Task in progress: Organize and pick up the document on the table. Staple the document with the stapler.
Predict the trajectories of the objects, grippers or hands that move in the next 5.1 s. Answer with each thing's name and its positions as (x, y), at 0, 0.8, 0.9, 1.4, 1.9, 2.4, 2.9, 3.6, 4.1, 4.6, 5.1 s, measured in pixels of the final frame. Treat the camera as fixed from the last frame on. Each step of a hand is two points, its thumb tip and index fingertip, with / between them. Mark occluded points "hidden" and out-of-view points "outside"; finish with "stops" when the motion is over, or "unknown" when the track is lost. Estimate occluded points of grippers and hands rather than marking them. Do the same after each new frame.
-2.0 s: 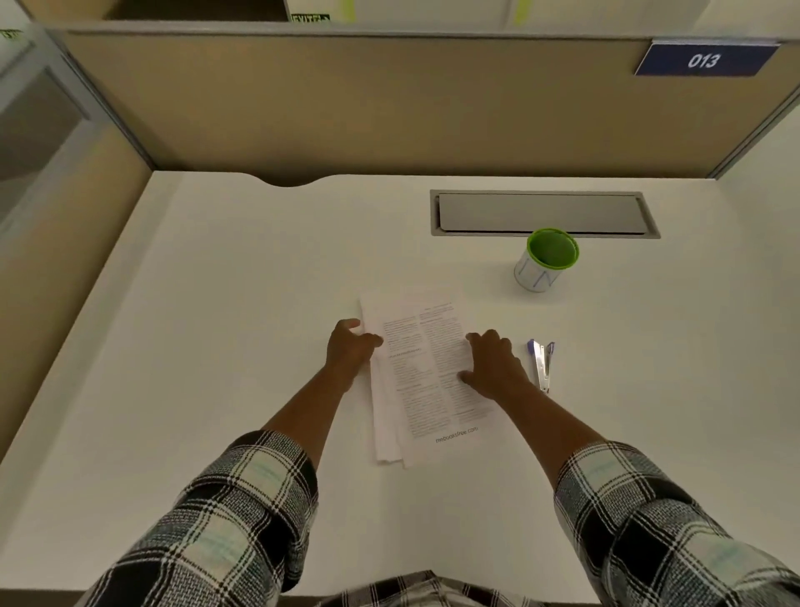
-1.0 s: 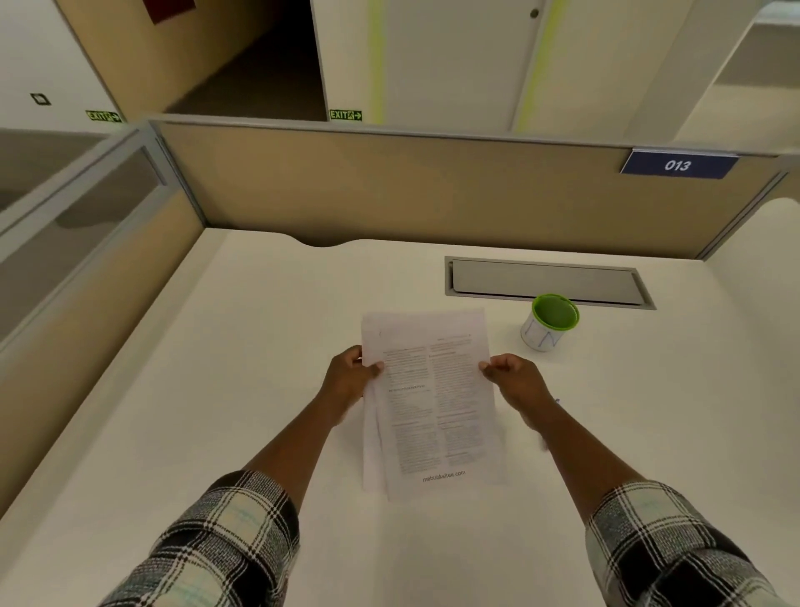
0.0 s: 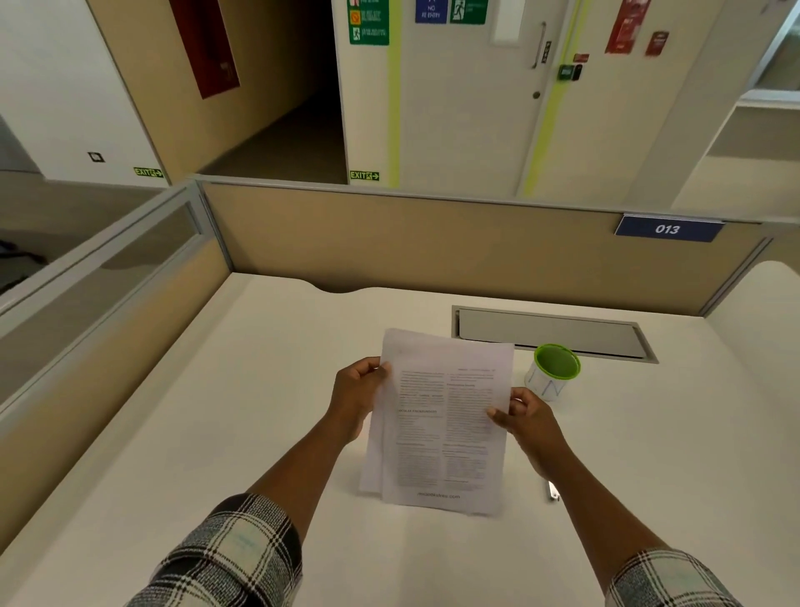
stack of printed paper sheets: (442, 423) (437, 429) (430, 432) (433, 443) (431, 383) (428, 400) (428, 434) (439, 450) (436, 447) (449, 456) (451, 454)
small silver and blue stapler: (552, 489) (552, 489) (552, 489) (552, 489) (552, 489) (552, 489) (552, 489) (548, 456) (518, 421) (485, 396) (478, 400)
left hand: (389, 367)/(396, 369) (398, 347)/(398, 357) (402, 351)/(398, 358) (408, 359)/(394, 339) (421, 346)/(407, 335) (419, 338)/(412, 342) (430, 362)/(417, 365) (433, 383)/(421, 389) (443, 378)/(432, 388) stops
right hand: (487, 412)/(495, 399) (488, 403)/(507, 384) (482, 385)/(498, 374) (418, 402)/(430, 373) (467, 368)/(456, 364) (461, 390)/(461, 386) (467, 412)/(469, 413) (538, 454)/(563, 455) (516, 417)/(523, 416) (495, 395)/(483, 398) (482, 395)/(472, 413)

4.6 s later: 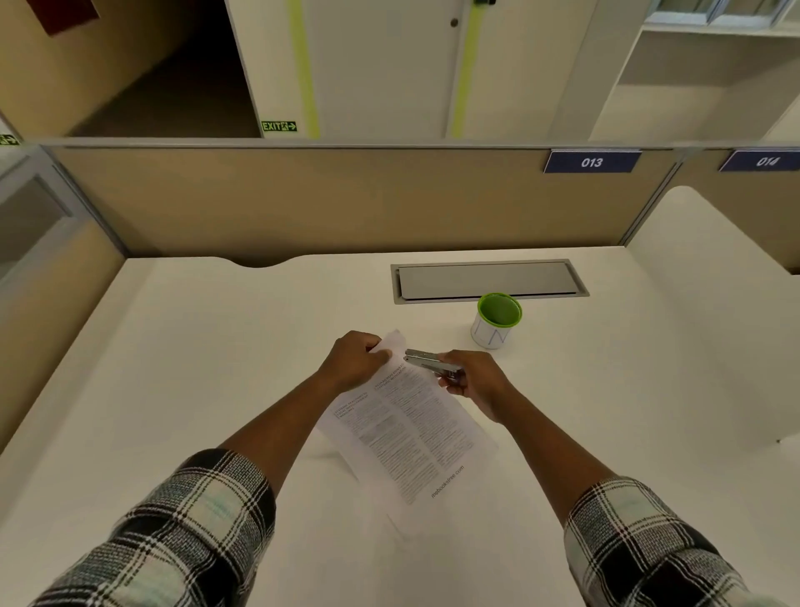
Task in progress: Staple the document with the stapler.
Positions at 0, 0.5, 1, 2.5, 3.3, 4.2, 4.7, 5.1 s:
stack of printed paper sheets: (404, 428) (405, 427) (406, 426) (403, 424) (420, 418) (418, 412) (415, 421) (413, 422)
small silver and blue stapler: (432, 364) (422, 373) (418, 376) (403, 374) (398, 386) (390, 382) (396, 392) (390, 392)
left hand: (388, 350)/(379, 366) (392, 346)/(377, 362) (392, 346)/(381, 368) (402, 360)/(392, 369) (382, 364)/(386, 372) (378, 365)/(387, 367) (383, 358)/(390, 369) (384, 358)/(389, 369)
right hand: (443, 358)/(431, 363) (430, 362)/(422, 381) (424, 370)/(419, 384) (417, 369)/(411, 364) (409, 384)/(405, 384) (405, 382)/(399, 378) (403, 390)/(405, 380) (402, 393)/(404, 380)

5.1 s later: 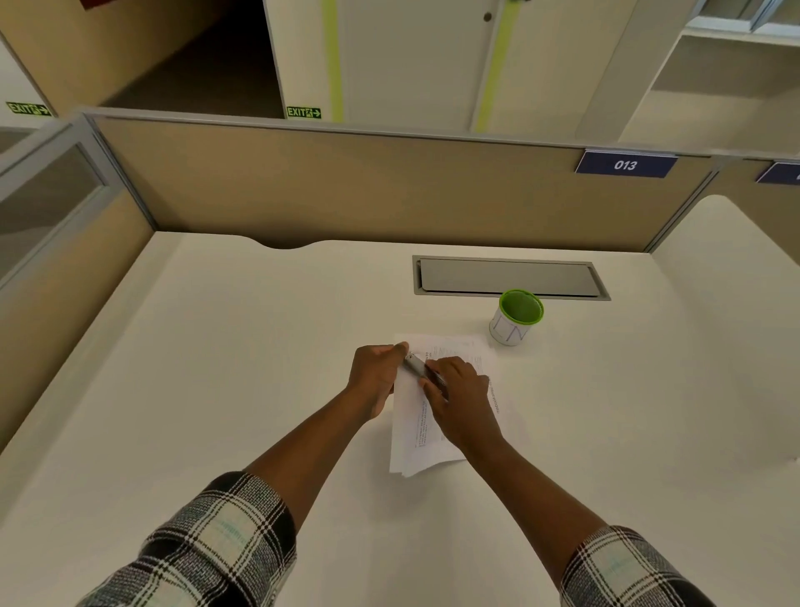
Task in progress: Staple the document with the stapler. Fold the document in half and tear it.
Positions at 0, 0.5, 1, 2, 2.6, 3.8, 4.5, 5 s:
small silver and blue stapler: (425, 370) (440, 371) (442, 371) (447, 371) (445, 369) (438, 374) (453, 377) (518, 392)
left hand: (408, 343)/(411, 355) (411, 341)/(412, 354) (413, 344)/(414, 353) (422, 356)/(425, 348) (417, 356)/(421, 350) (412, 357)/(416, 356) (411, 356)/(414, 352) (390, 348)/(390, 359)
right hand: (424, 379)/(426, 366) (438, 373)/(437, 363) (432, 373)/(436, 367) (435, 375)/(440, 370) (433, 371)/(437, 368) (428, 374)/(426, 384) (446, 381)/(445, 383) (513, 395)/(515, 404)

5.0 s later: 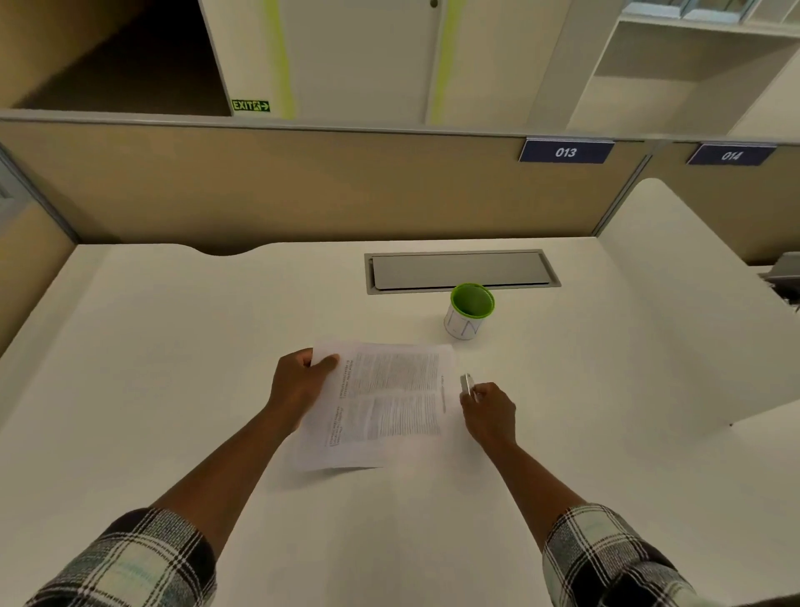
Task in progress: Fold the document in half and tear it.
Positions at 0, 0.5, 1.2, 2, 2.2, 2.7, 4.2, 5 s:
stack of printed paper sheets: (381, 405) (365, 419) (385, 414) (385, 448) (375, 444) (352, 443) (329, 454) (315, 452)
small silver and blue stapler: (469, 389) (481, 390) (479, 441) stops
left hand: (336, 356)/(337, 367) (332, 352)/(331, 354) (357, 348)/(348, 338) (342, 357)/(341, 350) (344, 354)/(335, 345) (346, 344)/(348, 356) (337, 365)/(329, 388) (339, 364)/(335, 379)
right hand: (467, 392)/(469, 400) (473, 401)/(485, 401) (387, 370)/(392, 378) (357, 394)/(363, 370) (375, 363)/(370, 354) (365, 340)/(358, 336) (360, 368)/(367, 367) (361, 353)/(360, 349)

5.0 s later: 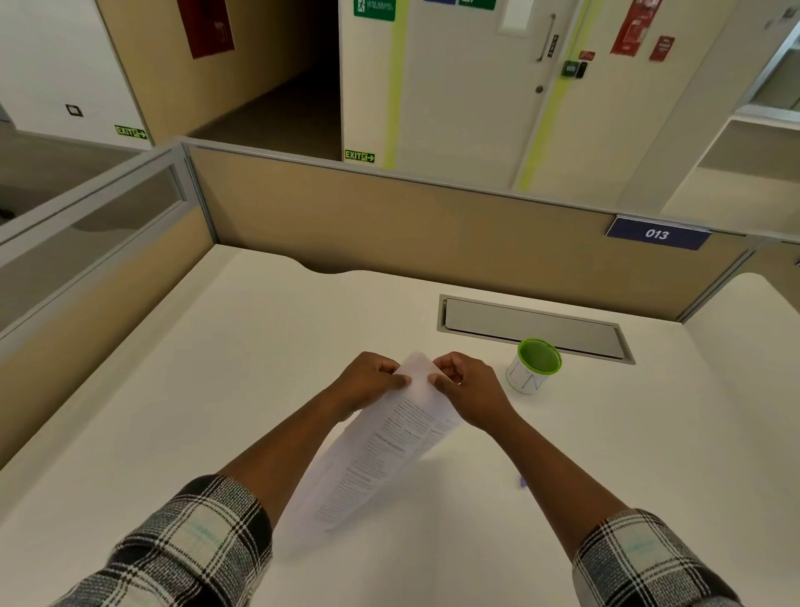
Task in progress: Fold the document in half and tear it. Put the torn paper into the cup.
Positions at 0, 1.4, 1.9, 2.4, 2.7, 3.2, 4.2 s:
stack of printed paper sheets: (375, 453) (387, 436) (385, 426) (385, 427) (388, 427) (385, 427) (395, 452)
left hand: (411, 379)/(405, 392) (409, 381)/(401, 397) (414, 378)/(407, 392) (411, 380)/(394, 391) (416, 376)/(402, 394) (418, 376)/(410, 388) (382, 354)/(373, 359)
right hand: (432, 374)/(431, 371) (428, 387)/(436, 394) (427, 389)/(432, 389) (435, 388)/(428, 385) (442, 392)/(435, 392) (442, 393)/(425, 384) (505, 347)/(499, 353)

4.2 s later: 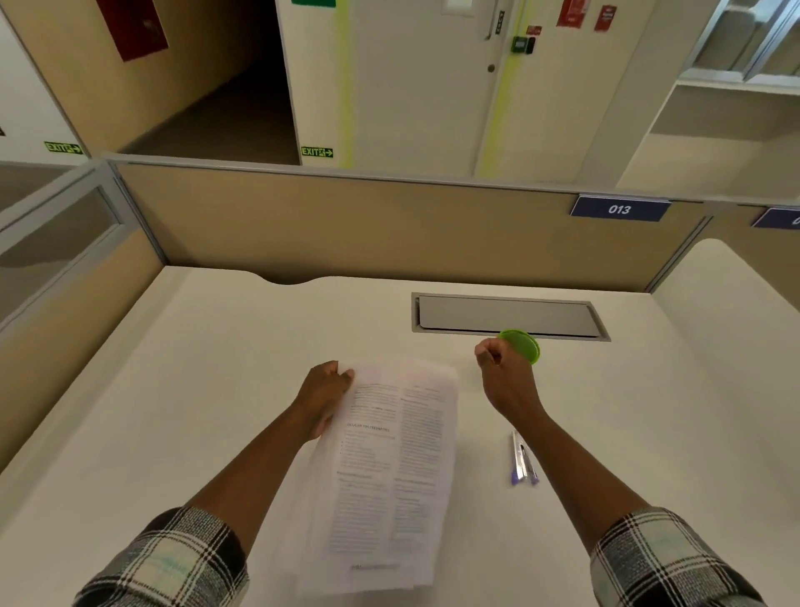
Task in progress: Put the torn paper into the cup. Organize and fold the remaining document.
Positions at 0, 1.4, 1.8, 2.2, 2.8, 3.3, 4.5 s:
stack of printed paper sheets: (379, 476) (383, 463) (379, 474) (384, 480) (387, 488) (403, 450) (430, 442)
left hand: (354, 370)/(345, 378) (368, 417)/(347, 399) (354, 432)/(337, 408) (347, 459)/(332, 435) (354, 458)/(354, 447) (363, 425)/(363, 417) (379, 410)/(386, 394)
right hand: (481, 349)/(476, 356) (537, 347)/(528, 341) (525, 340)/(520, 342) (422, 445)/(441, 430) (413, 465)/(439, 446) (447, 424)/(454, 419) (471, 396)/(471, 400)

